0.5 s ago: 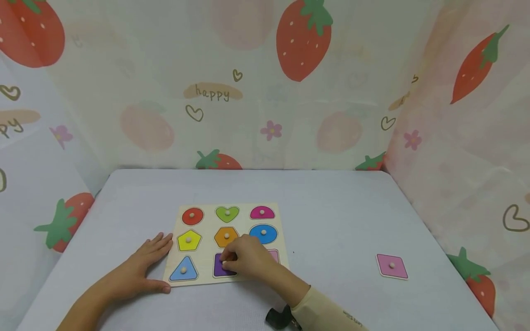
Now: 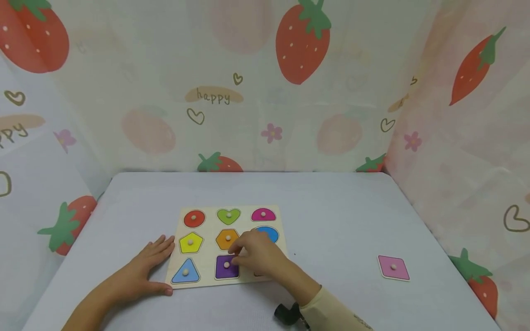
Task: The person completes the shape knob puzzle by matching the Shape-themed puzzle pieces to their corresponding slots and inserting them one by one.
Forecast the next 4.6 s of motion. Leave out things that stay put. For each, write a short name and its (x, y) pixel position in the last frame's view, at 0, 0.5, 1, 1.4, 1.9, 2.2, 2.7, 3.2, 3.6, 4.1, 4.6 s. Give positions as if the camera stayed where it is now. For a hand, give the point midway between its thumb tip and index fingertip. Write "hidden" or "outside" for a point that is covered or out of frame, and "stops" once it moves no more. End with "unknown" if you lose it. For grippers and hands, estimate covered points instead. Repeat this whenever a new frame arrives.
pink rectangle puzzle piece with knob: (394, 268) (394, 268) (394, 268) (394, 268) (394, 268) (394, 268) (393, 267) (392, 267) (390, 260) (376, 241) (344, 229)
right hand: (229, 252) (253, 245) (292, 233) (330, 235) (363, 242) (371, 244) (373, 254) (377, 258) (375, 253) (360, 234) (332, 223)

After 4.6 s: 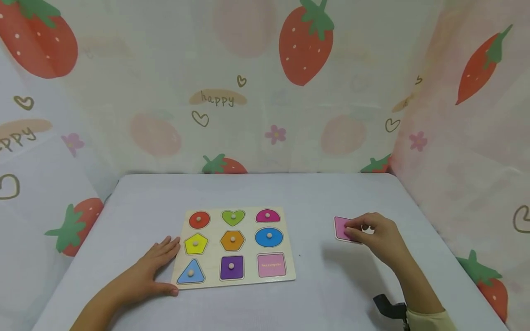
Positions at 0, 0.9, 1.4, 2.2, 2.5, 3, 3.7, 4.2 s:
pink rectangle puzzle piece with knob: (349, 230) (298, 231) (284, 242) (275, 256) (272, 260) (271, 264) stops
right hand: (337, 224) (289, 226) (277, 237) (267, 249) (266, 253) (263, 258) (263, 258) (270, 249)

